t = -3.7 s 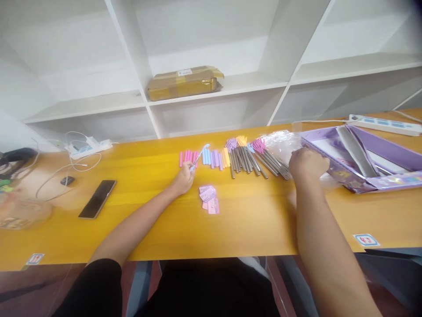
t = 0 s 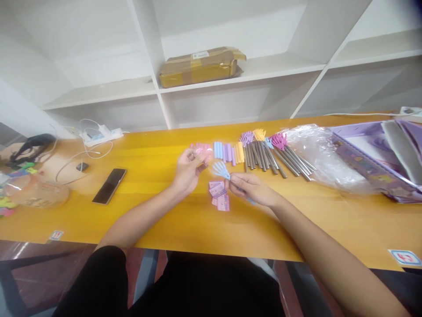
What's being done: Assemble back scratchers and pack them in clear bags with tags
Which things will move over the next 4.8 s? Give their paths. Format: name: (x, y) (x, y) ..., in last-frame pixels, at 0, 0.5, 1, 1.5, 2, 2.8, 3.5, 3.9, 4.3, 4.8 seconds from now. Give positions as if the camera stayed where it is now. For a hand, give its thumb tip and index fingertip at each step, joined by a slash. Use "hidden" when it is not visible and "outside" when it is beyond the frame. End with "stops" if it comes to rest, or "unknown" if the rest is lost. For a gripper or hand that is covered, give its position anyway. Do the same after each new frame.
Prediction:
blue back scratcher: (235, 182) (233, 181) (234, 182) (232, 183) (233, 180) (209, 157) (205, 150) (211, 148) (210, 148) (206, 149)
clear plastic bag: (203, 157) (206, 158) (205, 158) (206, 155) (208, 158) (194, 142) (181, 129) (205, 140) (206, 141) (205, 146)
left hand: (207, 150)/(199, 152) (211, 151)/(203, 155) (213, 153)/(207, 152) (213, 153)/(209, 153) (219, 159)/(209, 158) (206, 148)/(203, 146) (210, 152)/(205, 149) (227, 174)/(224, 167) (228, 175)/(225, 167) (222, 169)/(218, 166)
right hand: (232, 176)/(229, 189) (231, 175)/(228, 188) (232, 176)/(227, 189) (231, 178)/(229, 191) (232, 176)/(227, 182) (225, 176)/(223, 185) (225, 177)/(227, 181) (224, 180)/(226, 170) (222, 182)/(224, 170) (226, 185)/(224, 184)

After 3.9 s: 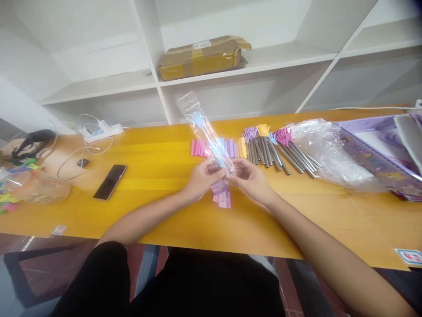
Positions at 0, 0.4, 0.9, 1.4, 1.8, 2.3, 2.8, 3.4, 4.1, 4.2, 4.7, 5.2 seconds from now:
blue back scratcher: (212, 144) (211, 144) (207, 144) (211, 152) (219, 149) (221, 146) (222, 142) (225, 145) (224, 149) (225, 149) (224, 153) (196, 174)
clear plastic bag: (206, 136) (207, 137) (205, 142) (209, 150) (217, 145) (219, 140) (219, 132) (224, 135) (223, 139) (223, 140) (224, 148) (196, 168)
left hand: (229, 171)/(226, 163) (230, 172)/(226, 163) (224, 165)/(219, 162) (224, 165)/(219, 162) (223, 164)/(225, 163) (231, 180)/(228, 161) (230, 176)/(227, 159) (230, 179)/(230, 165) (228, 177)/(229, 170) (228, 177)/(229, 170) (225, 179)/(229, 172) (197, 163)/(195, 165)
right hand: (225, 177)/(228, 167) (223, 179)/(225, 166) (228, 182)/(225, 181) (229, 178)/(228, 180) (228, 174)/(230, 176) (228, 173)/(229, 175) (227, 172)/(232, 166) (228, 174)/(231, 183) (231, 174)/(235, 187) (232, 174)/(235, 187) (235, 176)/(236, 189) (219, 185)/(219, 190)

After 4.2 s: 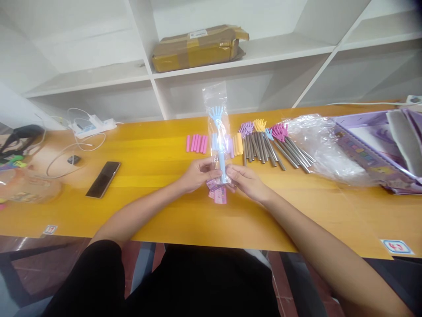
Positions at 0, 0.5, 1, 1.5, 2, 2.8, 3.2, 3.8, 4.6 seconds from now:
blue back scratcher: (220, 145) (220, 149) (191, 171) (188, 181) (187, 189) (201, 234) stops
clear plastic bag: (219, 136) (219, 143) (191, 165) (187, 174) (185, 181) (201, 228) stops
pink paper tag: hidden hidden (216, 181) (215, 179) (218, 177) (206, 187) (212, 176) (215, 171) (207, 180)
left hand: (223, 173)/(225, 166) (220, 175)/(225, 169) (192, 160)/(191, 162) (185, 167)/(184, 170) (178, 162)/(180, 163) (204, 196)/(209, 185) (202, 196)/(202, 178) (196, 190)/(206, 175) (185, 183)/(202, 172)
right hand: (227, 171)/(230, 183) (230, 172)/(232, 185) (215, 182)/(215, 187) (218, 181)/(217, 174) (221, 174)/(227, 175) (212, 191)/(212, 193) (215, 177)/(216, 174) (219, 171)/(219, 173) (213, 181)/(205, 174)

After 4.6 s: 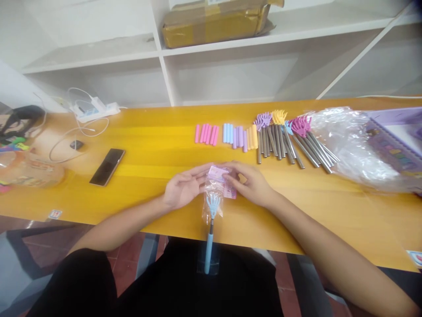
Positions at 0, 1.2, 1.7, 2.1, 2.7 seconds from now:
pink paper tag: (218, 174) (218, 183) (213, 186) stops
left hand: (195, 177)/(214, 166) (204, 184)/(214, 161) (214, 194)/(220, 182) (216, 190)/(217, 187) (214, 193)/(214, 172)
right hand: (225, 175)/(217, 168) (228, 177)/(222, 172) (224, 190)/(218, 191) (221, 193)/(220, 189) (214, 192)/(208, 178)

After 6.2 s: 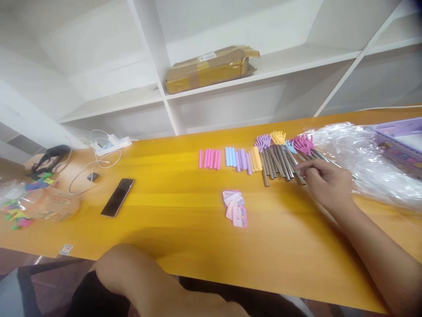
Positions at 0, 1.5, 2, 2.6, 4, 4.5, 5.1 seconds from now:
metal rod with blue claw: (297, 159) (297, 159) (297, 159) (297, 159) (339, 154) (306, 159) (261, 188)
blue handle grip: hidden hidden (229, 156) (229, 156) (227, 153) (210, 198) (215, 208)
right hand: (309, 172)/(296, 170) (307, 171)/(294, 170) (331, 166)/(313, 162) (314, 167)/(316, 168) (321, 161)/(332, 161) (286, 158)/(279, 163) (248, 181)/(247, 188)

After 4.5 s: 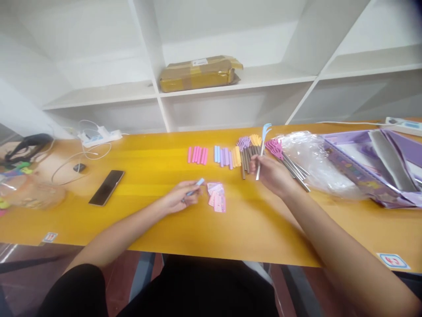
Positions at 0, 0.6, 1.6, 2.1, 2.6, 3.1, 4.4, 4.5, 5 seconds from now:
metal rod with blue claw: (262, 152) (227, 173) (219, 180) (213, 185) (204, 189) (194, 198) (219, 128) (221, 124) (258, 92)
blue handle grip: (195, 188) (199, 197) (193, 194) (196, 199) (197, 201) (198, 207) (194, 135) (192, 132) (139, 115)
left hand: (201, 186)/(205, 186) (203, 198)/(210, 194) (200, 194)/(204, 188) (198, 201)/(205, 195) (198, 203)/(205, 197) (201, 209)/(208, 204) (192, 138)/(200, 133) (193, 134)/(197, 130) (144, 115)/(142, 115)
right hand: (256, 156)/(252, 160) (226, 173)/(226, 179) (256, 154)/(250, 160) (244, 160)/(239, 169) (240, 168)/(228, 174) (222, 182)/(214, 186) (238, 128)/(236, 134) (244, 123)/(243, 130) (349, 75)/(367, 91)

